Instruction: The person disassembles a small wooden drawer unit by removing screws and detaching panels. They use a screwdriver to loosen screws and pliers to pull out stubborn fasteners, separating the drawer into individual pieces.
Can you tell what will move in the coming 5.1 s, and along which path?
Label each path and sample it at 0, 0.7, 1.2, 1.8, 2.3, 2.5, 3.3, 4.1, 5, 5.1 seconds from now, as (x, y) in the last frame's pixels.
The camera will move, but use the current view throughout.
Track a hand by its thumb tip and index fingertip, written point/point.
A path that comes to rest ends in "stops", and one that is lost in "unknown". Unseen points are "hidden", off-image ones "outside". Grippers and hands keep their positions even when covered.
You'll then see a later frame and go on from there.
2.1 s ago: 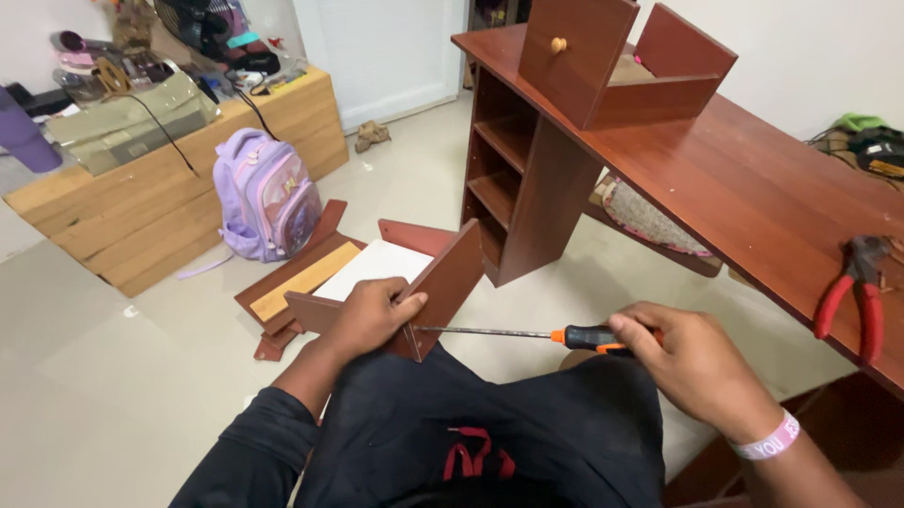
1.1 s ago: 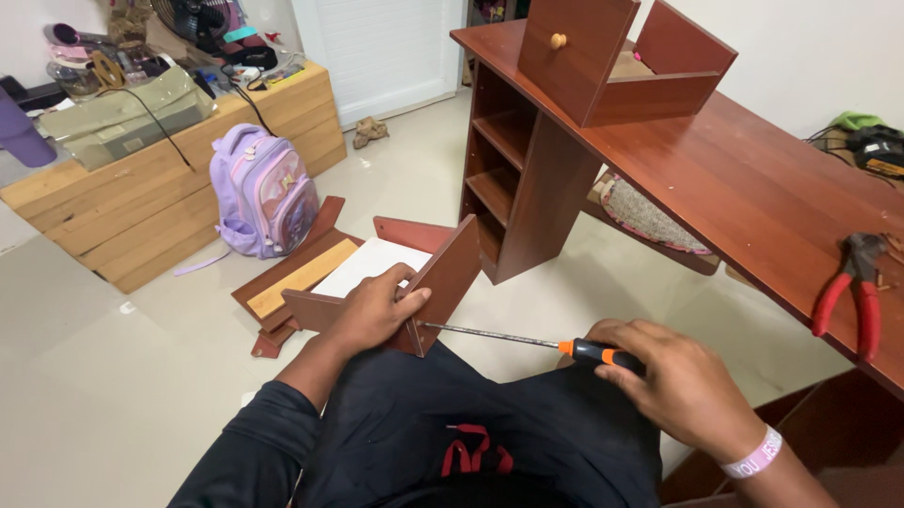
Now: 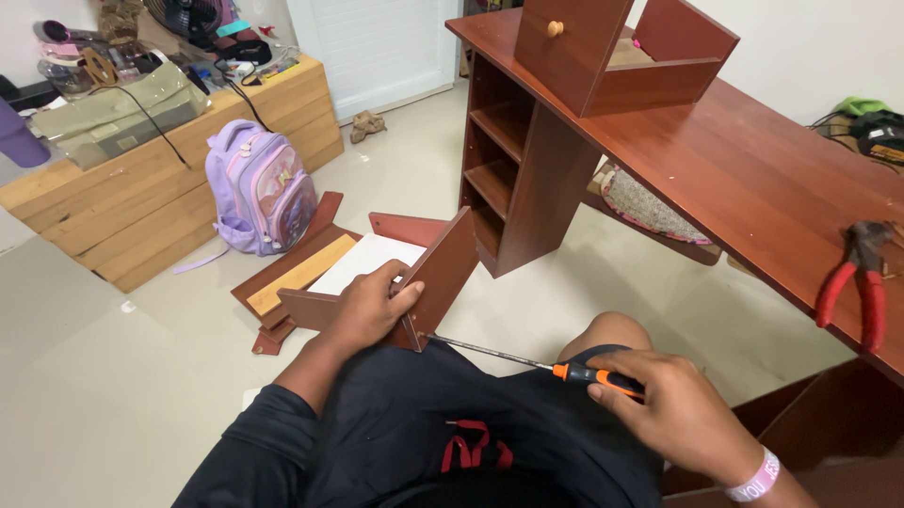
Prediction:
orange and black screwdriver: (561, 371) (554, 387) (554, 367) (556, 358) (557, 365) (555, 365) (553, 365) (547, 384) (555, 375) (555, 383)
left hand: (421, 286)/(410, 278) (410, 282)/(403, 276) (408, 279)/(401, 275) (411, 280)/(407, 276) (415, 284)/(408, 280) (417, 283)/(410, 280) (413, 359)/(415, 273) (413, 355)/(419, 300) (420, 352)/(421, 296) (422, 356)/(421, 303)
right hand: (587, 390)/(585, 359) (593, 399)/(588, 411) (599, 376)/(598, 354) (613, 392)/(606, 358) (608, 372)/(608, 355) (611, 399)/(611, 365) (599, 392)/(597, 364) (586, 389)/(582, 381) (575, 405)/(589, 368) (565, 408)/(576, 370)

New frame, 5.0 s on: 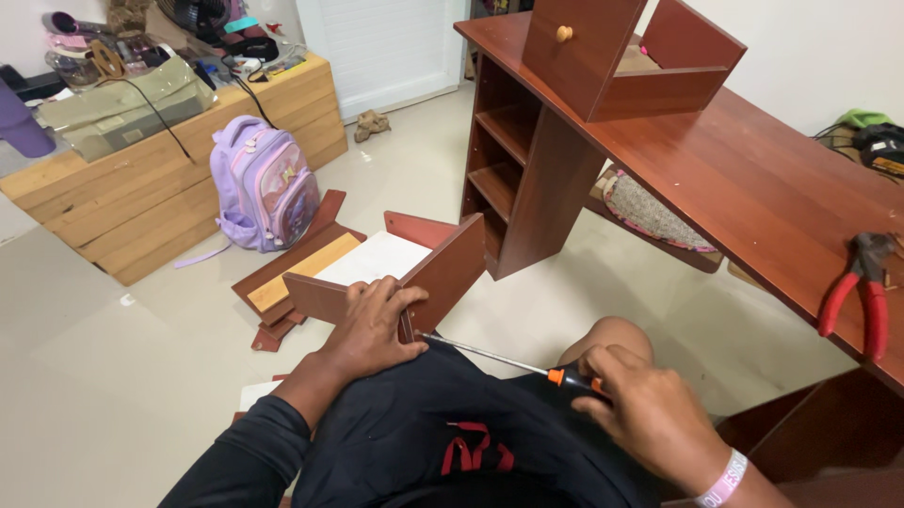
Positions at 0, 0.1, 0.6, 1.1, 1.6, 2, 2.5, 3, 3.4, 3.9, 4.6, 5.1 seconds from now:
orange and black screwdriver: (557, 375) (557, 383) (563, 375) (554, 373) (551, 366) (548, 369) (547, 357) (662, 221) (718, 186) (749, 186) stops
red-brown wooden drawer frame: (444, 277) (443, 277) (446, 276) (448, 276) (448, 275) (448, 274) (449, 274) (455, 269) (479, 272) (498, 260) (491, 263) (486, 263)
white drawer bottom with brown side panel: (371, 264) (371, 264) (374, 265) (376, 266) (374, 265) (375, 266) (375, 265) (381, 260) (409, 250) (420, 249) (411, 246) (406, 247)
left hand: (421, 351)/(423, 295) (423, 355)/(423, 302) (431, 355)/(426, 303) (436, 355)/(431, 302) (438, 353)/(433, 299) (439, 353)/(434, 299) (439, 353)/(435, 299) (439, 344)/(437, 295) (450, 347)/(451, 291) (466, 343)/(472, 272) (460, 337)/(474, 264) (463, 290)/(458, 263)
right hand: (575, 405)/(590, 369) (566, 408)/(577, 371) (575, 399)/(579, 358) (556, 388)/(557, 364) (552, 372)/(563, 371) (546, 374)/(548, 366) (554, 369)/(552, 362) (686, 260)/(666, 231) (684, 182)/(689, 186) (475, 298)/(483, 322) (463, 322)/(467, 328) (459, 323)/(454, 350)

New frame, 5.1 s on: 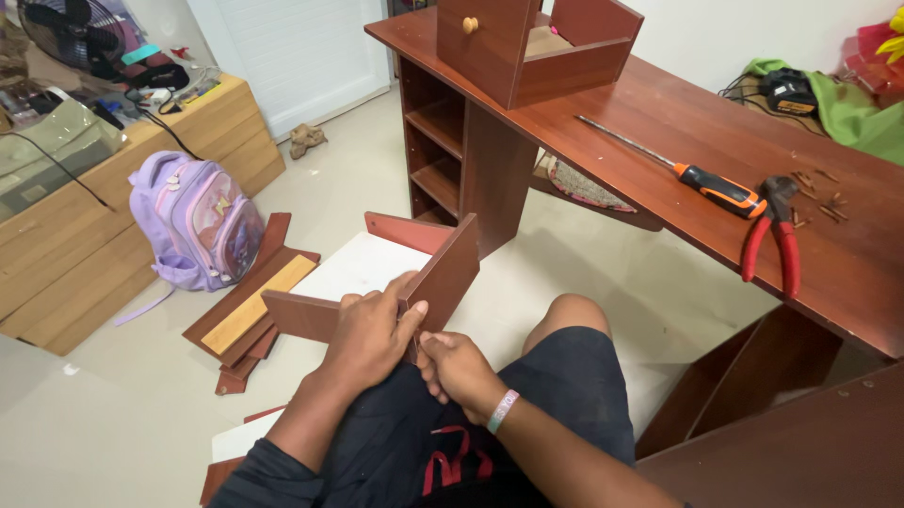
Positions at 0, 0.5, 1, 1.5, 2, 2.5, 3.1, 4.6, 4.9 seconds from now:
red-handled pliers: (773, 227) (773, 227) (773, 227) (773, 227) (773, 227) (773, 227) (773, 227) (752, 207) (776, 216)
red-brown wooden drawer frame: (444, 275) (440, 278) (438, 274) (433, 276) (433, 281) (445, 280) (441, 287) (439, 295) (438, 297)
left hand: (423, 307)/(415, 279) (420, 313)/(400, 331) (416, 309)/(398, 329) (411, 307)/(390, 328) (408, 301)/(399, 317) (439, 319)/(415, 337) (420, 303)/(406, 333) (422, 328)/(395, 329) (403, 316)/(391, 327)
right hand: (425, 338)/(424, 366) (422, 340)/(428, 362) (418, 351)/(429, 354) (430, 352)/(437, 352) (440, 330)/(430, 341) (429, 344)/(436, 353) (480, 299)/(468, 293) (715, 199)/(753, 200) (744, 247)/(760, 257)

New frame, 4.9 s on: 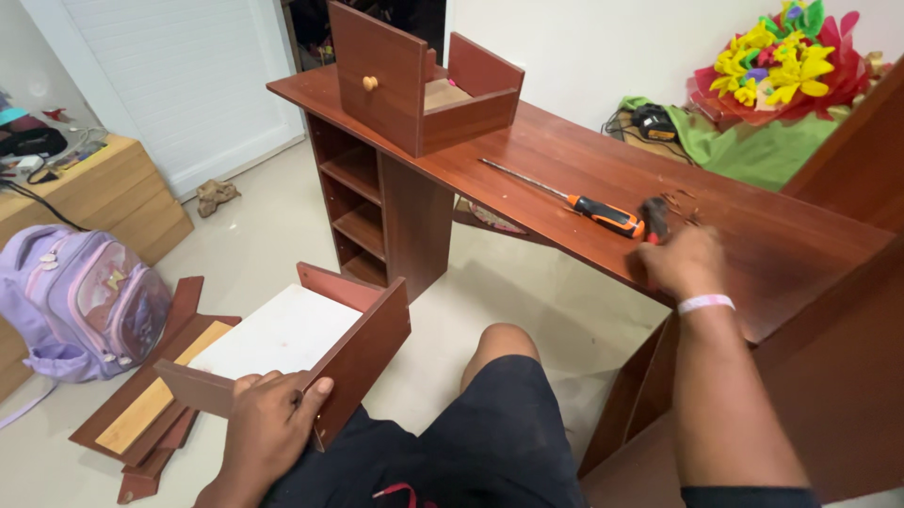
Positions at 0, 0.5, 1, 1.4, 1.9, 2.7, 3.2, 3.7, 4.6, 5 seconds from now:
red-handled pliers: (655, 236) (564, 262) (369, 467) (351, 462) (341, 463) (321, 466) (323, 462) (332, 459) (508, 257) (595, 199)
red-brown wooden drawer frame: (364, 353) (336, 353) (334, 357) (337, 362) (343, 357) (342, 356) (340, 351) (345, 352) (335, 369) (333, 367)
white drawer bottom with brown side panel: (277, 336) (253, 348) (245, 354) (250, 356) (257, 352) (257, 350) (255, 349) (258, 351) (249, 353) (246, 349)
small rusty screw: hidden hidden hidden hidden hidden (296, 427) (296, 423) (303, 416) (326, 452) (326, 452)
left hand: (327, 380)/(317, 394) (288, 372)/(292, 393) (294, 371)/(303, 382) (302, 374)/(312, 382) (300, 376)/(310, 380) (300, 374)/(309, 386) (297, 374)/(305, 389) (308, 375)/(309, 391) (293, 371)/(295, 389) (289, 369)/(290, 396)
right hand: (642, 261)/(657, 267) (592, 254)/(585, 275) (443, 455)/(399, 455) (423, 443)/(374, 443) (412, 431)/(367, 439) (406, 404)/(391, 442) (404, 418)/(389, 443) (417, 502)/(408, 480) (542, 304)/(542, 287) (613, 228)/(618, 209)

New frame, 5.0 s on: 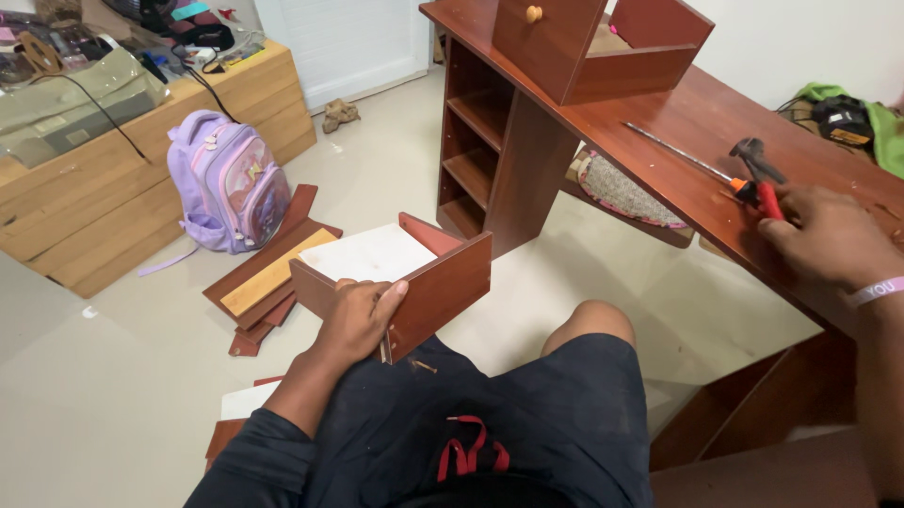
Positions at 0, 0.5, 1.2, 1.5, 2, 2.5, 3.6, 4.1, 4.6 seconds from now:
red-handled pliers: (764, 183) (833, 198) (835, 209) stops
red-brown wooden drawer frame: (438, 294) (435, 293) (445, 297) (447, 295) (448, 297) (462, 304) (465, 318) (434, 319) (408, 322)
white drawer bottom with brown side panel: (367, 257) (368, 254) (368, 265) (374, 259) (385, 250) (389, 255) (382, 285) (234, 316) (167, 491)
left hand: (402, 284)/(394, 310) (398, 284)/(393, 303) (404, 290)/(397, 315) (407, 291)/(398, 314) (411, 294)/(408, 305) (428, 307)/(422, 314) (356, 318)/(370, 312) (234, 371)/(235, 352) outside
right hand: (764, 225)/(776, 204) (815, 238)/(827, 227) (444, 379)/(443, 370) (431, 371)/(440, 370) (634, 210)/(639, 205) (523, 292)/(510, 240) (450, 346)/(451, 342) (423, 364)/(415, 355) (406, 372)/(397, 354)

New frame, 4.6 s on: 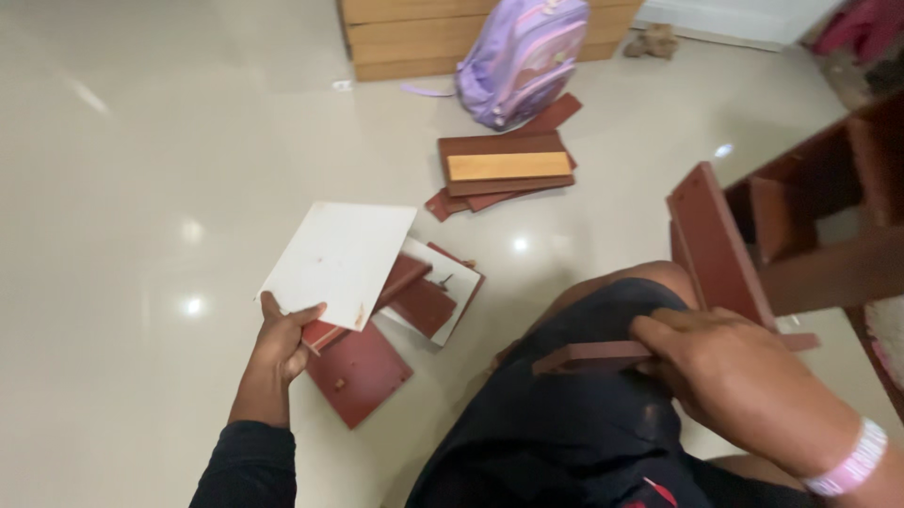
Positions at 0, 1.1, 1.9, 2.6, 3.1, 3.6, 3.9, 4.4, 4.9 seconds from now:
red-brown wooden drawer frame: (692, 332) (661, 299) (675, 313) (663, 350) (639, 316) (651, 356) (638, 348) (666, 364) (666, 360)
white drawer bottom with brown side panel: (342, 264) (347, 407) (348, 358) (361, 359) (361, 359) hidden hidden hidden hidden
small rusty screw: hidden hidden hidden hidden hidden (732, 350) (723, 345) (729, 340) (734, 332)
left hand: (323, 307)/(283, 287) (296, 432)/(284, 413) (322, 402)/(297, 399) (654, 252)/(662, 246) (705, 330)/(767, 290) (759, 355)/(753, 316) (752, 340)/(742, 306) (777, 337)/(761, 314) (767, 328)/(759, 307)
right hand: (647, 373)/(649, 348) (651, 350)/(645, 322) (665, 363)/(659, 333) (677, 387)/(690, 335) (734, 352)/(740, 337) (731, 353)/(738, 342) (735, 349)/(726, 349) (735, 340)/(723, 344) (737, 328)/(719, 346)

